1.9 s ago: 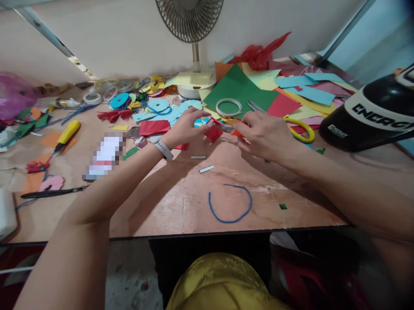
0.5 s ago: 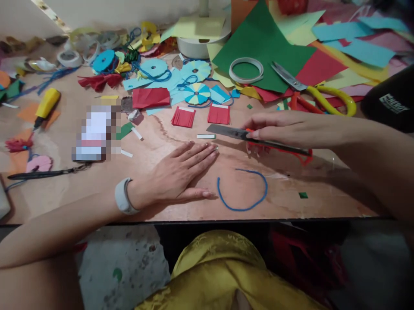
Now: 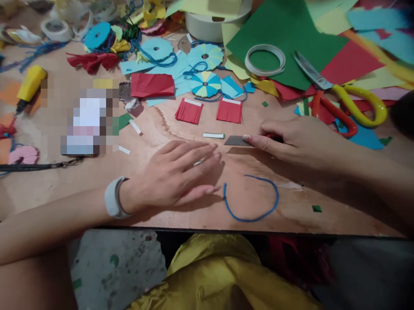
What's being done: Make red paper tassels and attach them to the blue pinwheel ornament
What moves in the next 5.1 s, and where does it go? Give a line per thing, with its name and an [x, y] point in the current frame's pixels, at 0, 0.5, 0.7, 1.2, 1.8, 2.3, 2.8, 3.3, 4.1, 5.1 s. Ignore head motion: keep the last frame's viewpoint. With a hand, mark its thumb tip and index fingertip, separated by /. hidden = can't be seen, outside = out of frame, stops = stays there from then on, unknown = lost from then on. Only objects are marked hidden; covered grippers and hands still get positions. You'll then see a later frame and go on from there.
orange and black utility knife: [268, 139] [264, 141] [264, 143] [260, 150] [261, 147] [261, 147] [261, 147] [262, 148] [262, 152] [269, 161]
left hand: [210, 189]/[227, 162] [209, 205]/[228, 155] [208, 205]/[227, 154] [207, 209]/[224, 153] [210, 208]/[217, 163] [211, 208]/[215, 163] [211, 209]/[215, 163] [212, 208]/[214, 164] [211, 206]/[215, 163] [209, 201]/[217, 161]
right hand: [248, 139]/[263, 149] [243, 141]/[263, 152] [242, 142]/[261, 152] [240, 148]/[253, 153] [241, 146]/[253, 151] [240, 147]/[251, 151] [241, 146]/[255, 152] [240, 148]/[255, 153] [238, 152]/[255, 151] [242, 159]/[248, 159]

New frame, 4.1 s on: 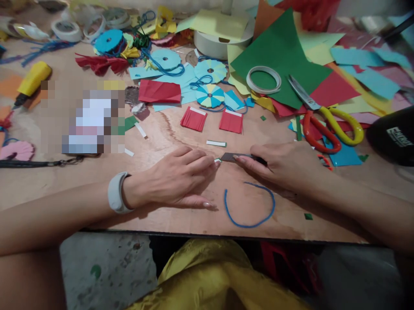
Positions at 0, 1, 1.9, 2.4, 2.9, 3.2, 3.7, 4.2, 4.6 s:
orange and black utility knife: [261, 161] [268, 170] [271, 174] stops
left hand: [214, 211]/[218, 169] [211, 206]/[219, 167] [212, 205]/[219, 167] [212, 206]/[219, 167] [212, 206]/[219, 166] [211, 203]/[218, 166] [212, 196]/[217, 168] [211, 196]/[218, 167] [211, 191]/[221, 165]
right hand: [240, 160]/[254, 160] [243, 167]/[248, 167] [244, 167]/[249, 170] stops

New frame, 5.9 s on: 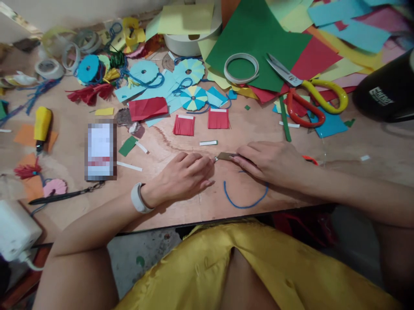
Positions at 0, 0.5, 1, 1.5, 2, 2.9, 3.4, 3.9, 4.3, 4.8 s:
small green paper strip with tape: [214, 160] [214, 160] [214, 160] [214, 160] [212, 163] [210, 167] [208, 165] [211, 163] [214, 163] [216, 162]
left hand: [212, 181]/[214, 163] [212, 181]/[213, 164] [211, 181]/[215, 165] [211, 181]/[217, 163] [205, 172]/[221, 165] [205, 170]/[204, 168] [210, 196]/[210, 173] [212, 196]/[219, 163] [212, 201]/[216, 166] [217, 201]/[214, 168]
right hand: [235, 160]/[242, 159] [237, 159]/[242, 158] [236, 158]/[242, 158] [237, 157]/[243, 156] [241, 153]/[243, 151] [233, 172]/[238, 168] [234, 162]/[240, 160] [235, 156]/[240, 155] [236, 158]/[245, 158] [238, 157]/[248, 158]

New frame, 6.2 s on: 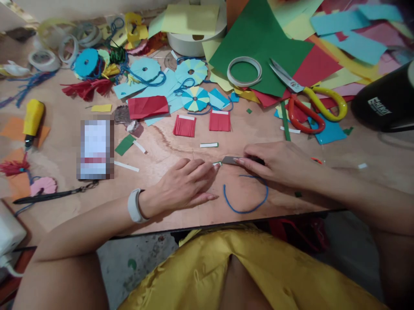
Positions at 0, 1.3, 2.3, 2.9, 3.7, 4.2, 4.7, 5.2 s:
orange and black utility knife: [260, 161] [259, 162] [259, 163] [260, 165] [260, 162] [261, 161] [259, 165] [260, 171]
small green paper strip with tape: [216, 164] [215, 164] [215, 164] [215, 164] [216, 164] [216, 164] [213, 169] [215, 172]
left hand: [216, 199]/[216, 170] [216, 199]/[214, 171] [216, 194]/[214, 171] [216, 197]/[215, 171] [216, 197]/[215, 171] [213, 189]/[217, 173] [212, 178]/[212, 181] [219, 175]/[214, 185]
right hand: [241, 160]/[249, 164] [238, 162]/[248, 166] [238, 163]/[246, 163] [239, 164]/[247, 165] [239, 160]/[248, 163] [240, 160]/[248, 164] [239, 165]/[247, 166] [240, 172]/[244, 171]

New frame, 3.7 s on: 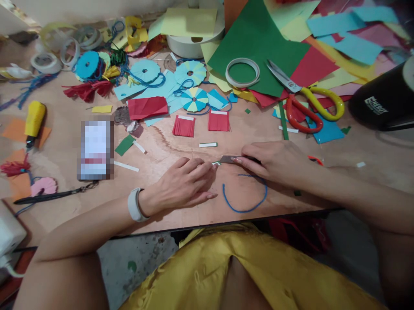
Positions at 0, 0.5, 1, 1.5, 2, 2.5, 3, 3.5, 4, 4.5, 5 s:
orange and black utility knife: [259, 161] [260, 161] [257, 164] [259, 170] [259, 173] [260, 174] [260, 173] [266, 153] [271, 146] [275, 138] [275, 137]
small green paper strip with tape: [215, 164] [215, 164] [212, 168] [214, 171] [214, 173] [214, 175] [214, 174] [216, 153] [217, 147] [219, 139] [220, 137]
white tape backing strip: hidden hidden hidden hidden hidden hidden [210, 177] [176, 166] hidden hidden hidden
left hand: [215, 196]/[214, 171] [213, 188]/[216, 172] [211, 177]/[211, 180] [218, 174]/[214, 184] [218, 180]/[213, 185] [216, 180]/[216, 185] [213, 182]/[213, 186] [176, 173]/[178, 176] [168, 146]/[171, 147] [208, 137]/[209, 141] [218, 136]/[214, 145]
right hand: [238, 160]/[247, 162] [239, 160]/[247, 164] [238, 164]/[246, 166] [239, 171]/[243, 170] [239, 173]/[240, 171] [240, 176]/[240, 173] [239, 174]/[241, 171] [246, 150]/[253, 152] [251, 144]/[255, 147] [253, 137]/[255, 140] [253, 136]/[256, 141]

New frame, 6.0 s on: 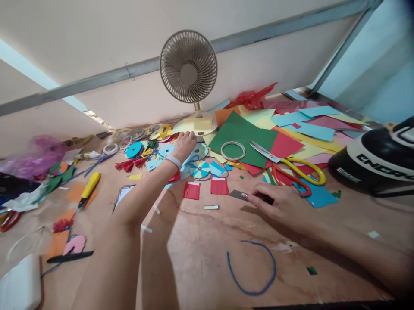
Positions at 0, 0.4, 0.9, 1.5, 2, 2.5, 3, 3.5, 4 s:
orange and black utility knife: [264, 199] [263, 199] [264, 199] [264, 200] [255, 207] [248, 205] [251, 210] stops
small green paper strip with tape: [200, 134] [200, 134] [197, 136] [193, 140] stops
left hand: [193, 141]/[194, 140] [193, 140]/[193, 140] [190, 138]/[193, 138] [190, 133]/[189, 128] [219, 241]/[217, 210] [221, 239]/[217, 215] [221, 239]/[218, 215] [220, 239]/[218, 221] [221, 238]/[219, 219]
right hand: [246, 195]/[253, 202] [245, 196]/[253, 204] [244, 195]/[252, 204] [246, 196]/[254, 205] [238, 204]/[251, 211] [232, 203]/[245, 209] [234, 208]/[243, 210] stops

